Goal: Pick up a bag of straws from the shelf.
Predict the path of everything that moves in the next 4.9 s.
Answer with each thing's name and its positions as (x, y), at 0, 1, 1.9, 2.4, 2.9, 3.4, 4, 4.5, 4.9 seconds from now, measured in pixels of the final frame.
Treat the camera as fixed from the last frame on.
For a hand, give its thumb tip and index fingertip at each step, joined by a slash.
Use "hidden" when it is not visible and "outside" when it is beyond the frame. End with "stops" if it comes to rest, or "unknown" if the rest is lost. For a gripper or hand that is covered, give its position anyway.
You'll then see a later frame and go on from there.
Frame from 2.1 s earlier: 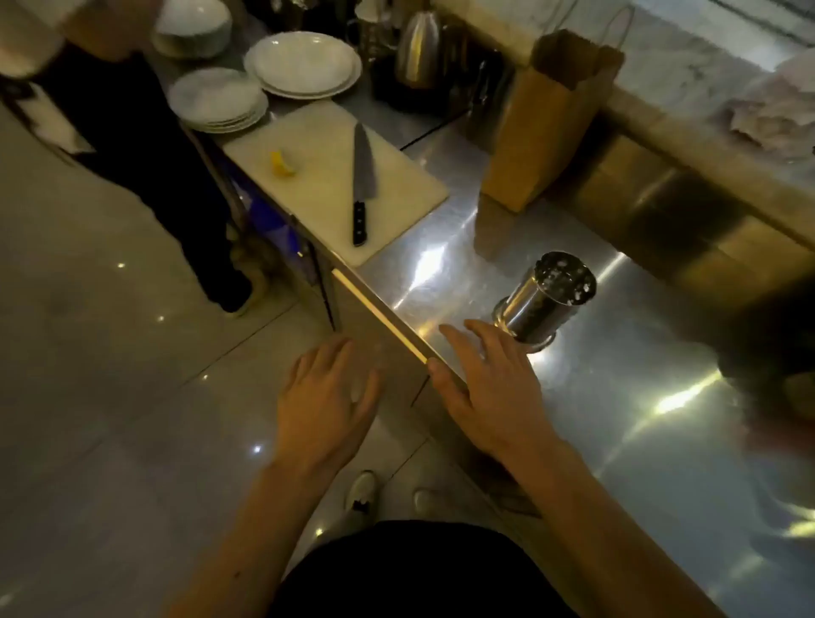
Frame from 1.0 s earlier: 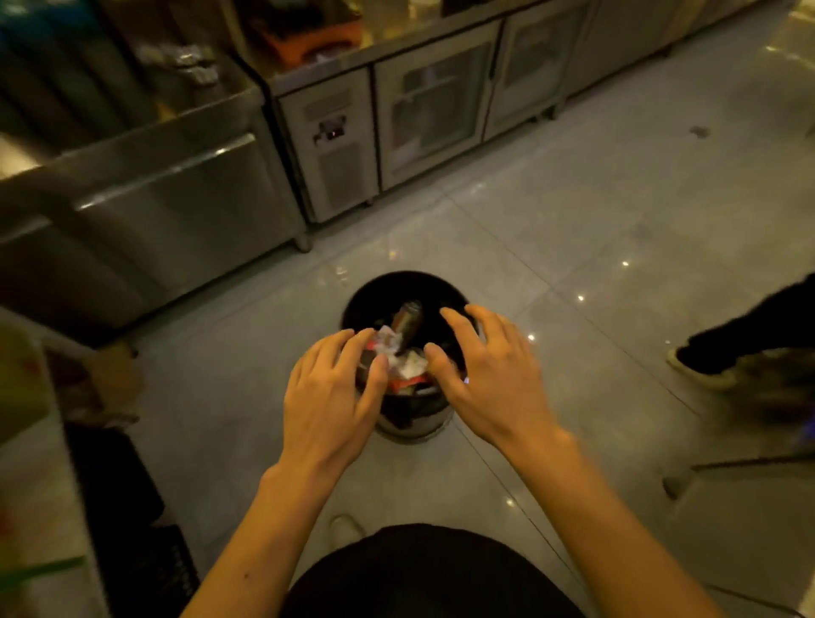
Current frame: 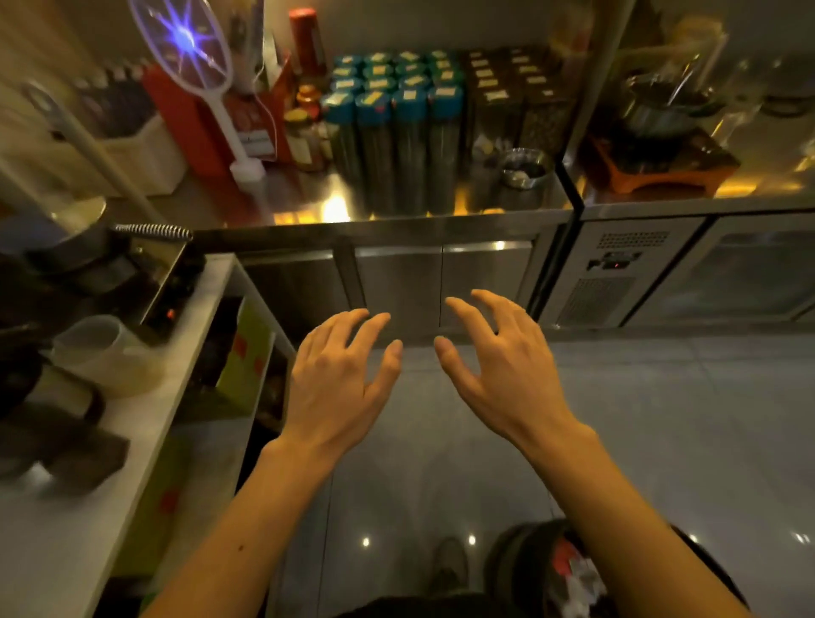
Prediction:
clear plastic zip bag: hidden outside outside outside outside outside outside (419, 67) (562, 148)
bunch of black straws: hidden outside outside outside outside outside (311, 24) (422, 101) (554, 184)
left hand: (393, 333)/(381, 307) (318, 20)/(311, 5) outside outside unknown
right hand: (445, 332)/(458, 292) (359, 4)/outside outside outside unknown

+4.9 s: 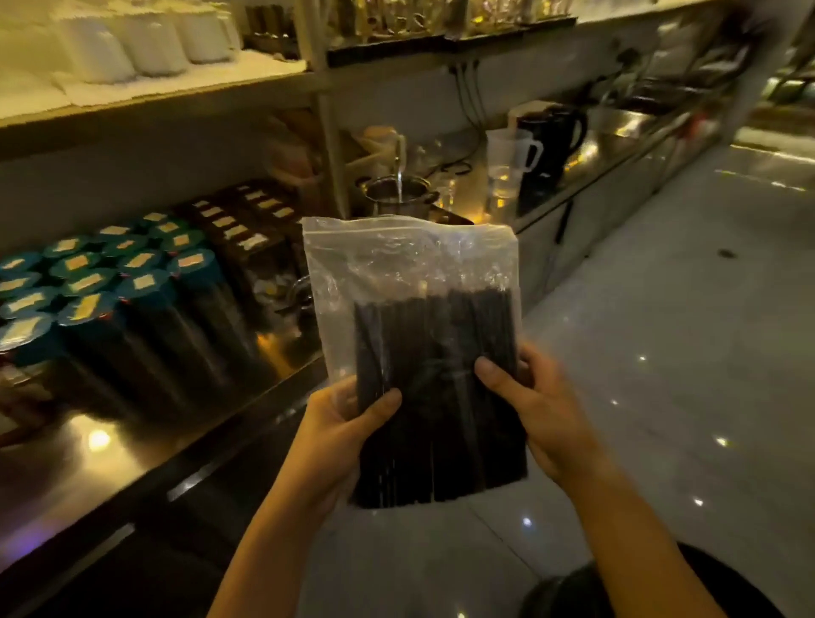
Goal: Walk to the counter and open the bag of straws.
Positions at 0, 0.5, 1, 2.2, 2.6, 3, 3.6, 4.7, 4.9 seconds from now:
clear plastic zip bag: (423, 357) (607, 410) outside hidden hidden hidden hidden hidden hidden
bunch of black straws: (437, 395) (615, 457) outside hidden hidden hidden hidden hidden hidden
left hand: (394, 395)/(405, 377) (567, 437)/(584, 431) (725, 575)/(751, 581) unknown
right hand: (479, 364)/(473, 344) (689, 451)/(692, 429) outside unknown

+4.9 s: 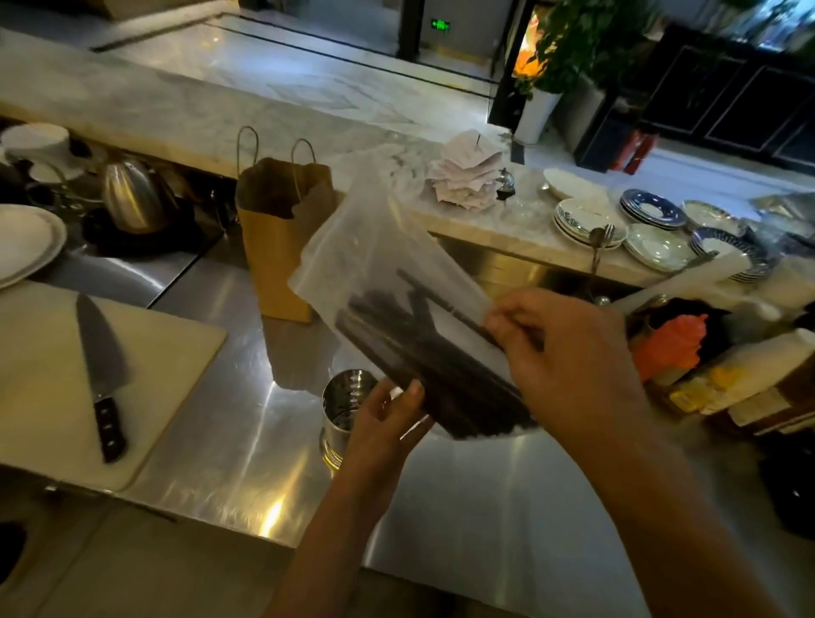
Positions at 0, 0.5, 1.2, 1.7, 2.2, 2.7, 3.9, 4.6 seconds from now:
clear plastic zip bag: (405, 312) (478, 319) (492, 342) (502, 355) (535, 393) (512, 390) (544, 381) (506, 383)
bunch of black straws: (430, 359) (489, 373) (478, 386) (496, 392) (504, 417) (501, 435) (528, 420) (494, 429)
left hand: (425, 384)/(420, 374) (473, 372)/(459, 365) (469, 381)/(466, 367) (502, 404)/(490, 369) (468, 369)/(479, 365) (477, 381)/(485, 376) (500, 370)/(512, 362) (502, 391)/(508, 387)
right hand: (492, 313)/(480, 308) (546, 308)/(548, 308) (566, 366)/(563, 354) (572, 373)/(548, 307) (543, 356)/(536, 363) (545, 384)/(537, 385) (550, 323)/(547, 314) (514, 355)/(511, 369)

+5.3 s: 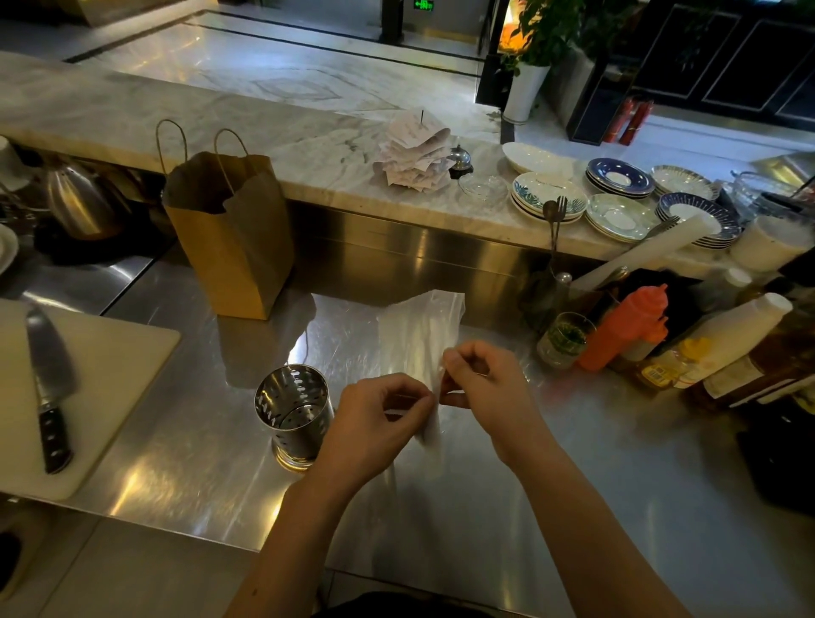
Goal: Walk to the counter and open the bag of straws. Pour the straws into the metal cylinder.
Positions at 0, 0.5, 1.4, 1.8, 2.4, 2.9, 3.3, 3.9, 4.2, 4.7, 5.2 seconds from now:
clear plastic zip bag: (423, 363) (430, 383) (417, 385) (415, 370) (422, 369) (417, 371) (418, 373) (409, 394) (421, 382) (417, 343) (376, 337)
bunch of black straws: (420, 420) (428, 438) (414, 439) (407, 421) (412, 429) (406, 409) (393, 409) (404, 436) (403, 415) (421, 378) (381, 396)
left hand: (428, 399)/(435, 394) (428, 398)/(434, 387) (405, 377)/(416, 377) (405, 373)/(417, 375) (417, 371)/(413, 373) (373, 368)/(376, 372) (368, 378)/(385, 352) (377, 353)/(384, 340) (374, 349)/(379, 334) (432, 453)/(398, 373) (397, 396)/(391, 374)
right hand: (448, 353)/(441, 368) (444, 350)/(439, 363) (416, 367)/(419, 369) (431, 371)/(422, 379) (433, 375)/(428, 382) (474, 359)/(471, 369) (456, 377)/(461, 359) (442, 351)/(452, 377) (478, 338)/(483, 357) (468, 308)/(470, 318) (437, 315)/(439, 314)

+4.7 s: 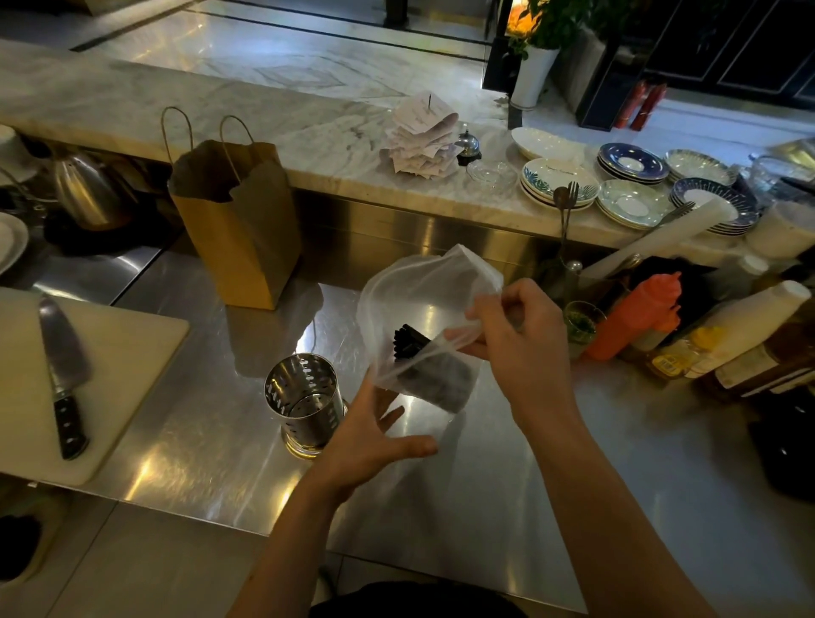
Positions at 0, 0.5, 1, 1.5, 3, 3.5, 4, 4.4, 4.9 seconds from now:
clear plastic zip bag: (427, 331) (385, 326) (405, 369) (415, 374) (417, 364) (441, 371) (422, 364) (407, 352) (386, 344)
bunch of black straws: (430, 367) (391, 385) (408, 434) (411, 416) (414, 422) (455, 421) (450, 410) (443, 398) (426, 387)
left hand: (442, 442)/(407, 362) (406, 385)/(400, 363) (399, 415)/(407, 389) (398, 404)/(408, 389) (377, 391)/(393, 378) (392, 402)/(405, 382) (389, 396)/(405, 385) (378, 392)/(402, 381) (374, 391)/(396, 374)
right hand: (479, 296)/(480, 306) (449, 302)/(449, 302) (462, 348)/(456, 346) (442, 353)/(439, 352) (492, 429)/(485, 406) (496, 442)/(492, 410) (485, 425)/(474, 392) (474, 412)/(459, 380) (457, 400)/(441, 363)

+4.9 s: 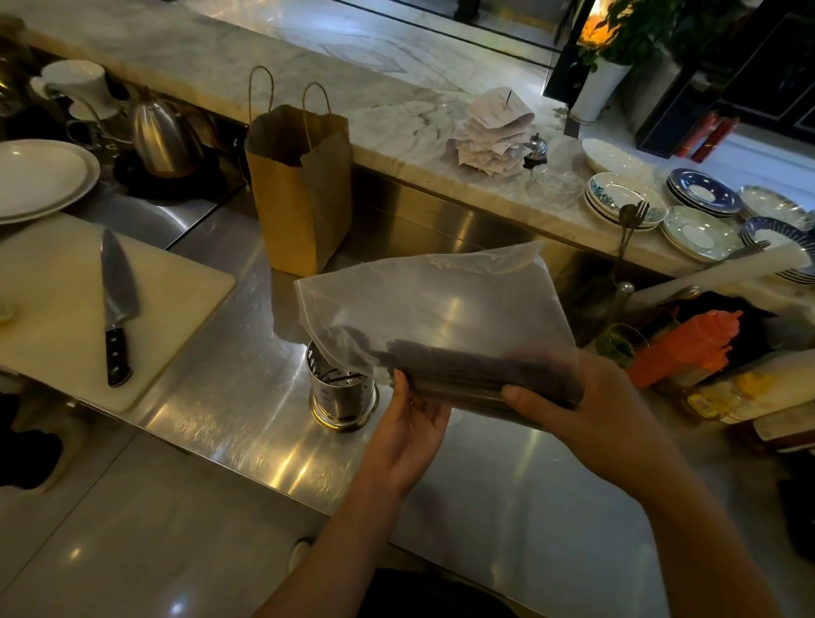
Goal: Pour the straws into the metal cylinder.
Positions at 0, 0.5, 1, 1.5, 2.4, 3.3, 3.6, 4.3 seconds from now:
clear plastic zip bag: (443, 329) (436, 325) (431, 318) (423, 309) (418, 295) (419, 286) (417, 285) (409, 282)
bunch of black straws: (476, 378) (472, 379) (465, 374) (456, 367) (449, 360) (447, 356) (444, 363) (437, 357)
left hand: (421, 373)/(440, 361) (407, 371)/(432, 361) (401, 366)/(427, 357) (399, 362)/(422, 352) (403, 351)/(425, 344) (406, 347)/(426, 340) (408, 357)/(423, 344) (399, 350)/(420, 341)
right hand: (515, 395)/(502, 357) (506, 389)/(497, 356) (499, 375)/(492, 347) (490, 363)/(487, 334) (483, 344)/(482, 320) (476, 339)/(486, 314) (477, 345)/(487, 309) (477, 331)/(485, 310)

